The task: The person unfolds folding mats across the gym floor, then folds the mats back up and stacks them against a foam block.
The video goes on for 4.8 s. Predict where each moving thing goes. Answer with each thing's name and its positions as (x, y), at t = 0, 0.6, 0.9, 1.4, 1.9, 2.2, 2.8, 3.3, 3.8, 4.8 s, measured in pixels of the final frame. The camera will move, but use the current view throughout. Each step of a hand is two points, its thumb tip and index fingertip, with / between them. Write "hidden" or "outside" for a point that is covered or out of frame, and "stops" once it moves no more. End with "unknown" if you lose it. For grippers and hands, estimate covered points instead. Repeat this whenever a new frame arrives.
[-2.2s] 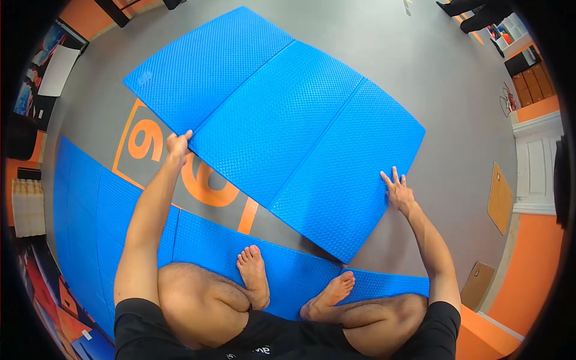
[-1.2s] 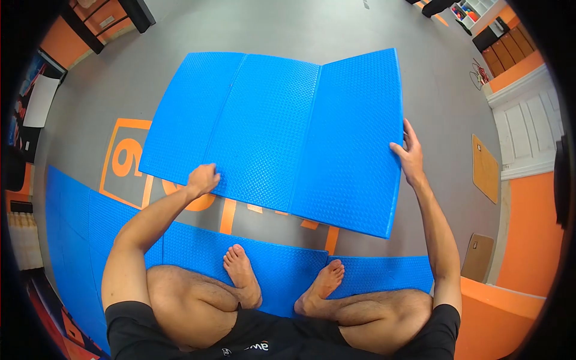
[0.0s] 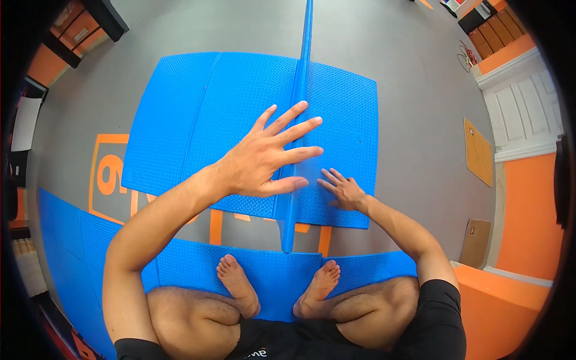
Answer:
blue folding mat: (265, 126) (295, 135) (317, 139) (329, 144) (316, 158) (301, 160) (288, 169) (280, 166) (265, 164) (231, 158)
left hand: (304, 184)/(315, 154) (331, 202)/(328, 176) (341, 208)/(341, 184) (361, 202)/(367, 156) (242, 194)/(243, 159) unknown
right hand: (332, 203)/(321, 180) (376, 216)/(369, 193) (407, 221)/(400, 203) (381, 169)/(386, 155) (355, 179)/(370, 158) (334, 197)/(355, 174) (344, 234)/(336, 203) (353, 228)/(341, 204) (352, 210)/(345, 196) (322, 192)/(308, 165)

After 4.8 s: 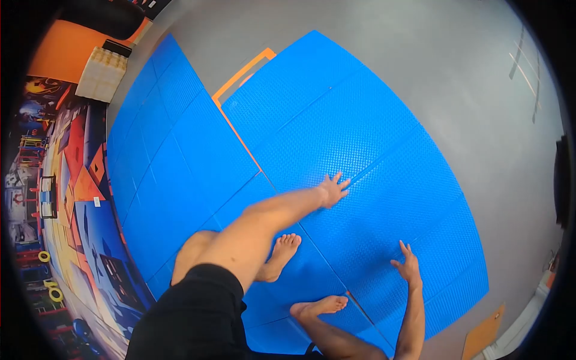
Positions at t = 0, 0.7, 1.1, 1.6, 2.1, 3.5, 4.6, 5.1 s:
right hand: (390, 265)/(401, 241) outside unknown

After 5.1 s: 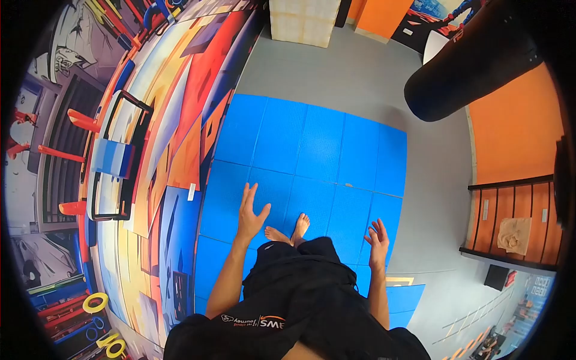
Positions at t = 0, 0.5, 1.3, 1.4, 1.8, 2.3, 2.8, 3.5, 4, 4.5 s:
blue folding mat: (320, 144) (320, 144) (320, 144) (320, 144) (320, 144) (320, 144) (320, 144) (307, 137) (313, 126) (319, 133)
left hand: (268, 205)/(256, 185) (241, 189)/(227, 168) (210, 153)/(200, 132) (215, 150)/(205, 130) (245, 166)/(235, 147) (251, 158)/(248, 142) (239, 155)/(245, 140) (242, 154)/(249, 138) (252, 144)/(258, 133) (269, 160)/(272, 145)
right hand: (371, 230)/(380, 219) (352, 208)/(362, 196) (310, 208)/(328, 197) (316, 205)/(332, 194) (319, 166)/(325, 160) (278, 163)/(282, 155) (265, 170)/(267, 161) (267, 164)/(265, 159) (279, 150)/(274, 141) (277, 161)/(278, 144)

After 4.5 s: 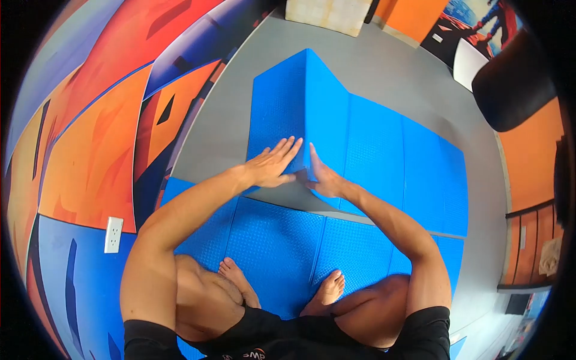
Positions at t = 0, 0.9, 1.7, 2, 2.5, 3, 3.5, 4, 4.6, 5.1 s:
blue folding mat: (360, 144) (368, 146) (359, 148) (334, 145) (334, 150) (334, 146) (345, 146) (344, 139) (359, 157) (338, 165)
left hand: (290, 180)/(300, 140) (298, 174)/(333, 153) (320, 190)/(341, 178) (284, 192)/(305, 180) (277, 202)/(298, 182) (284, 195)/(305, 171) (300, 182)/(322, 153) (326, 180)/(321, 133) (329, 177)/(356, 148) (299, 198)/(327, 199)
right hand: (307, 184)/(313, 142) (342, 147)/(322, 135) (350, 173)/(332, 167) (317, 174)/(299, 167) (324, 216)/(312, 184) (326, 200)/(319, 184) (347, 185)/(340, 157) (341, 172)/(338, 137) (370, 151)/(354, 135) (345, 209)/(329, 188)

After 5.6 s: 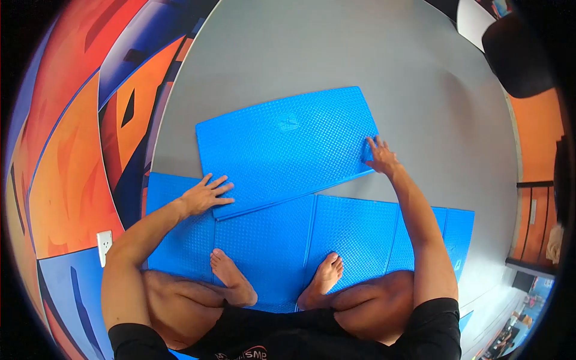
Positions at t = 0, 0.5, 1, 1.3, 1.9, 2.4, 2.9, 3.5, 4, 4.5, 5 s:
blue folding mat: (288, 148) (290, 151) (287, 150) (284, 139) (277, 100) (282, 116) (182, 27) hidden hidden hidden hidden
left hand: (212, 202)/(233, 200) (225, 188)/(201, 173) (215, 170)/(206, 163) (203, 157)/(190, 144) (217, 105)/(210, 78) (177, 134)/(160, 104) unknown
right hand: (368, 165)/(369, 136) (367, 164)/(384, 140) (364, 174)/(379, 154) (362, 158)/(364, 150) (340, 112)/(334, 78) (379, 131)/(376, 78) unknown

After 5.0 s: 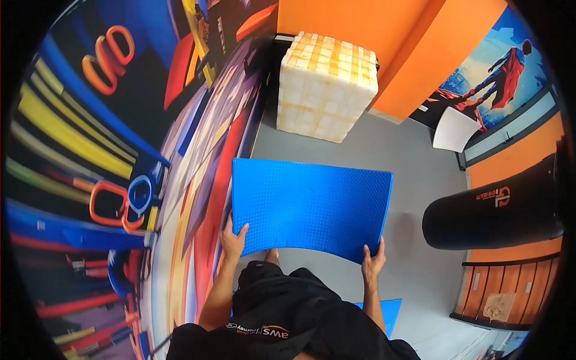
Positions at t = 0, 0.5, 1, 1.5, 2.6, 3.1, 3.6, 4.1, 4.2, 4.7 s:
blue folding mat: (311, 207) (315, 179) (321, 160) (308, 172) (308, 165) stops
left hand: (246, 224)/(232, 209) (256, 178)/(250, 166) (274, 157)/(267, 147) (275, 164)/(272, 159) (286, 155)/(277, 152) (285, 157)/(278, 145) (323, 169)/(324, 158) (344, 250)/(359, 236) (339, 264)/(355, 252) (361, 285)/(377, 282)
right hand: (366, 246)/(380, 233) (365, 205)/(379, 194) (373, 168)/(381, 160) (348, 172)/(353, 166) (340, 167)/(346, 159) (345, 181)/(354, 171) (363, 222)/(379, 222) (324, 306)/(339, 313) (320, 315)/(334, 323) (307, 323)/(313, 336)

